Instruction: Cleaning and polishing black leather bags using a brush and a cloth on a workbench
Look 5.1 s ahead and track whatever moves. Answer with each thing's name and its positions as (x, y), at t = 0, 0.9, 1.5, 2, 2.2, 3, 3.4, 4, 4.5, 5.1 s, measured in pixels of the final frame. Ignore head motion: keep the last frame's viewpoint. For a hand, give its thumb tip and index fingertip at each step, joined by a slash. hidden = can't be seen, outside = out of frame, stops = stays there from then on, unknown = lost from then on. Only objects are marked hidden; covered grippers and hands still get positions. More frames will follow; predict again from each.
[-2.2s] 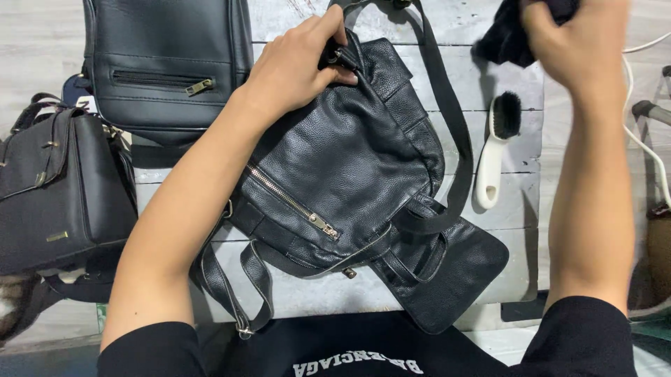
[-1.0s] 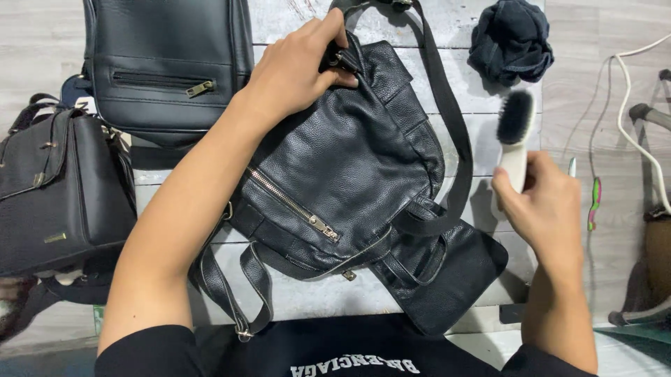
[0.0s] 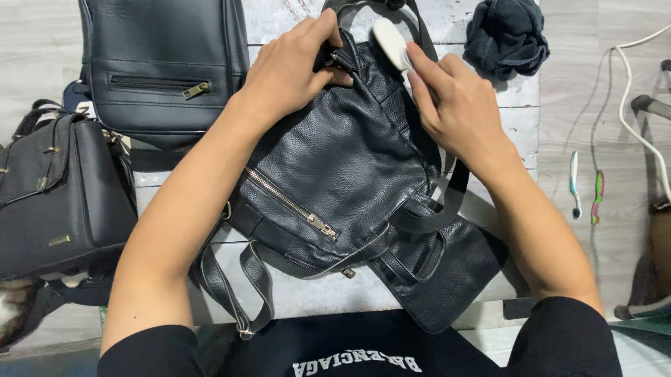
black pebbled leather backpack: (335, 168) (336, 166) (336, 166) (336, 166) (336, 166) (334, 164) (344, 108) (347, 79) (362, 73) (364, 72)
white-handled brush: (409, 67) (536, 86) (525, 84) (520, 88) (526, 95) (456, 175) (532, 61) outside outside outside
left hand: (348, 80)/(333, 44) (358, 85)/(372, 21) (419, 151)/(417, 66) (286, 67)/(265, 71) (265, 108)/(244, 76) (327, 59)/(294, 52) (258, 9)/(237, 22) outside outside (335, 62)/(330, 28)
right hand: (413, 79)/(410, 48) (528, 113)/(550, 82) (523, 109)/(539, 79) (517, 111)/(528, 90) (503, 116)/(522, 126) (419, 220)/(441, 190) (467, 127)/(494, 93) (457, 46)/(481, 36) (472, 62)/(518, 27) (532, 6)/(558, 15)

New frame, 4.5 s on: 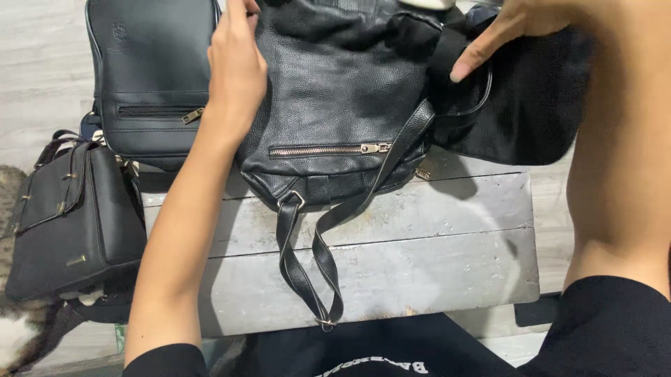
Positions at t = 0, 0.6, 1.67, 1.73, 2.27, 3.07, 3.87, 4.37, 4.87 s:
black pebbled leather backpack: (346, 89) (348, 89) (335, 91) (335, 91) (334, 90) (344, 73) (352, 82) stops
white-handled brush: (435, 4) (554, 0) hidden hidden (502, 65) (527, 31) (407, 147) (461, 114) (322, 176)
dark navy cloth: (482, 15) (482, 15) (521, 62) (524, 66) (433, 119) (450, 75) (277, 74) (272, 77) (271, 90)
left hand: (249, 21)/(254, 13) (321, 81)/(314, 50) (398, 224)/(412, 181) (398, 223)/(416, 181) (260, 72)/(233, 74) (264, 69)/(258, 50) (272, 100)/(300, 78) (259, 98)/(283, 75) (279, 113)/(287, 83)
right hand: (449, 73)/(491, 37) (506, 17)/(532, 22) unknown

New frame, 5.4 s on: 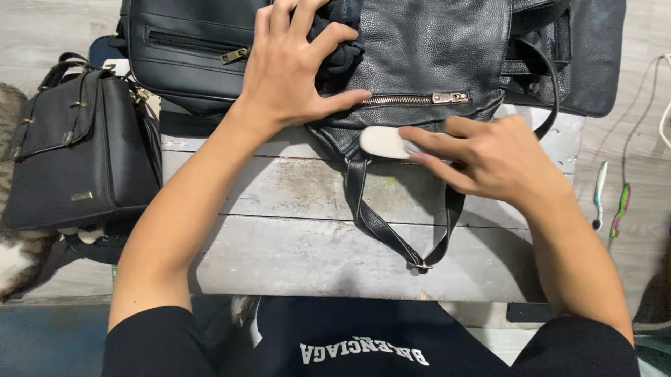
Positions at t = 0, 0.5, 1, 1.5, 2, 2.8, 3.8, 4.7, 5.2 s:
white-handled brush: (404, 146) (354, 139) (359, 139) (338, 138) (393, 143) (399, 148) (488, 138) (501, 136) (533, 124)
left hand: (369, 89)/(349, 35) (372, 92)/(352, 38) (373, 93)/(355, 38) (363, 71)/(352, 43) stops
right hand: (416, 157)/(398, 127) (368, 151)/(354, 122) (369, 152)/(357, 121) (347, 156)/(334, 123) (403, 154)/(387, 124) (411, 160)/(400, 132) (487, 151)/(482, 123) (509, 147)/(507, 122) (528, 138)/(533, 114)

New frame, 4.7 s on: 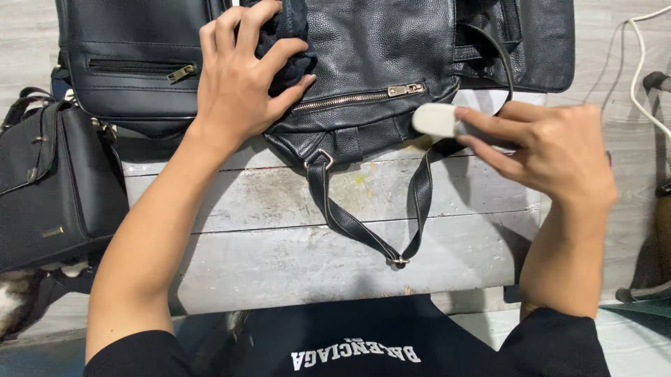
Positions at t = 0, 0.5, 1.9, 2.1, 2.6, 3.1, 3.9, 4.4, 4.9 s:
white-handled brush: (457, 124) (487, 108) (495, 101) (499, 98) (443, 138) (415, 151) (371, 163) (373, 157) (395, 141)
right hand: (466, 134)/(462, 108) (485, 123)/(487, 98) (496, 111)/(499, 84) (493, 120)/(494, 93) (450, 148)/(440, 123) (426, 156)/(414, 130) (382, 169)/(364, 143) (385, 162)/(367, 138) (404, 151)/(392, 128)

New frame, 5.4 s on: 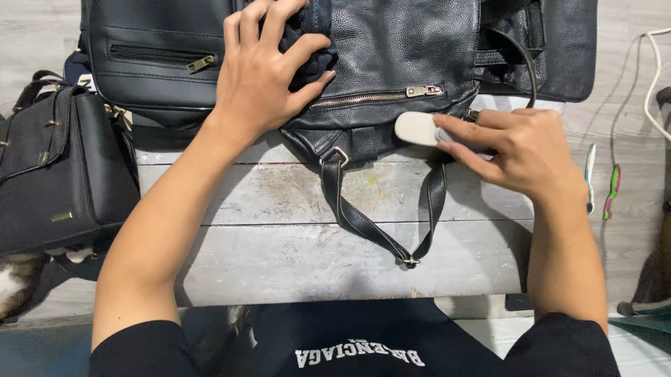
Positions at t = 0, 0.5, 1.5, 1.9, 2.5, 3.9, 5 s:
white-handled brush: (438, 133) (464, 127) (484, 131) (499, 120) (503, 82) (478, 172) (457, 0)
dark navy cloth: (311, 44) (313, 42) (311, 39) (312, 40) (291, 28) (236, 179) (236, 179)
left hand: (331, 68)/(321, 41) (333, 67)/(321, 41) (332, 69)/(321, 42) (332, 68)/(322, 42) (296, 49)/(295, 19) (340, 75)/(338, 85) (335, 109)/(332, 73)
right hand: (446, 145)/(436, 120) (467, 143)/(460, 115) (491, 142)/(490, 114) (500, 133)/(502, 106) (503, 93)/(523, 63) (461, 197)/(476, 147) (430, 8)/outside

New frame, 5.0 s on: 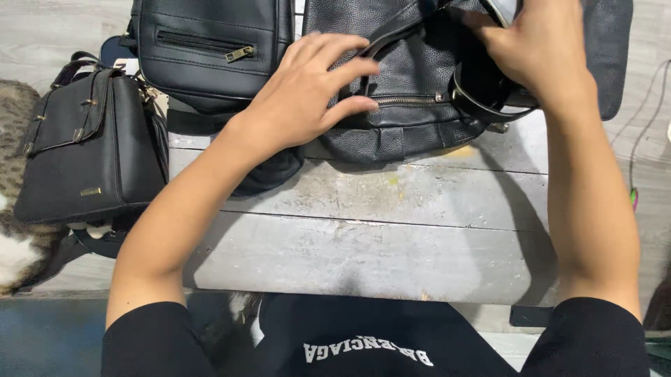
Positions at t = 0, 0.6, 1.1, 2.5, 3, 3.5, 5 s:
white-handled brush: (499, 10) (357, 142) (350, 149) (395, 170) (414, 140) (348, 154) (461, 150)
left hand: (373, 106)/(374, 71) (367, 100)/(369, 82) (369, 98)/(367, 84) (369, 95)/(371, 82) (369, 93)/(371, 83) (368, 93)/(368, 83) (370, 94)/(373, 80)
right hand: (471, 16)/outside (367, 154)/(350, 126) (359, 165)/(339, 132) (405, 178)/(382, 157) (420, 151)/(406, 125) (356, 165)/(337, 139) (463, 161)/(458, 137)

